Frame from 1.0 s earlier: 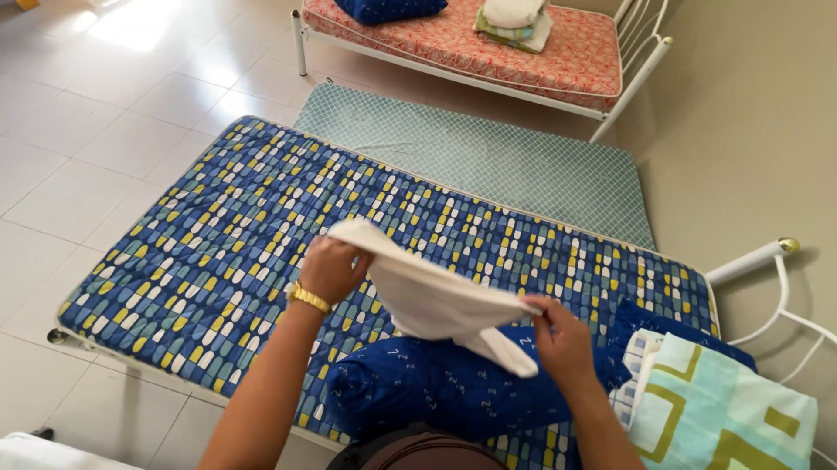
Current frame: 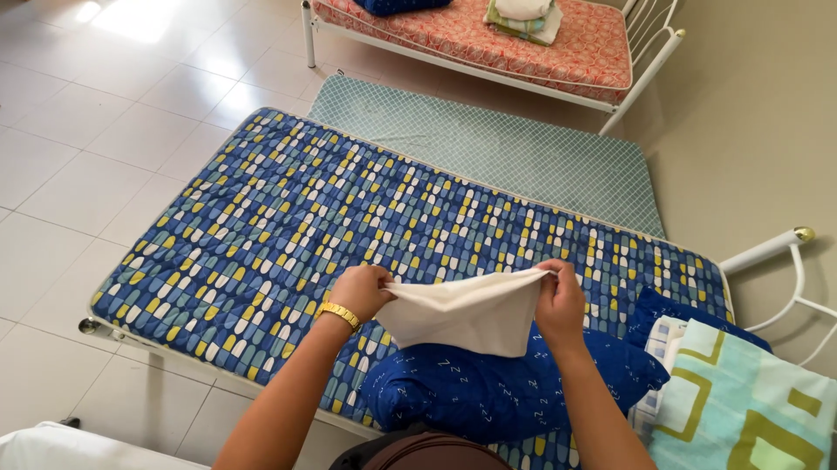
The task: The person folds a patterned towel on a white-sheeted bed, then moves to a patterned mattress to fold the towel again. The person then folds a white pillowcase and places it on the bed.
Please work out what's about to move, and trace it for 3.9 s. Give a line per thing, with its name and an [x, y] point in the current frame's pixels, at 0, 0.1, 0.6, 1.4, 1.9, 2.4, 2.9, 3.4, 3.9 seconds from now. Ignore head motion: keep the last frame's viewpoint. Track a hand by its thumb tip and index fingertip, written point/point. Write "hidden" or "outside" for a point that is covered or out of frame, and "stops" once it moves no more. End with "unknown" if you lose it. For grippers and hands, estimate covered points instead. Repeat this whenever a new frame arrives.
white pillowcase: [464, 313] [464, 314] [452, 327] [480, 338] [448, 374] [452, 364] [463, 298] [462, 306] [498, 341]
left hand: [391, 297]/[391, 289] [394, 285]/[392, 274] [407, 365]/[410, 356] [370, 314]/[374, 314] [325, 356]/[375, 383] [377, 347]/[378, 345] [398, 278]/[400, 281] [393, 259]/[395, 264] [431, 361]/[431, 373]
right hand: [548, 273]/[538, 270] [551, 277]/[542, 274] [510, 293]/[508, 284] [601, 316]/[597, 307] [534, 378]/[487, 391] [514, 368]/[507, 368] [531, 310]/[534, 299] [552, 287]/[549, 283] [577, 382]/[571, 380]

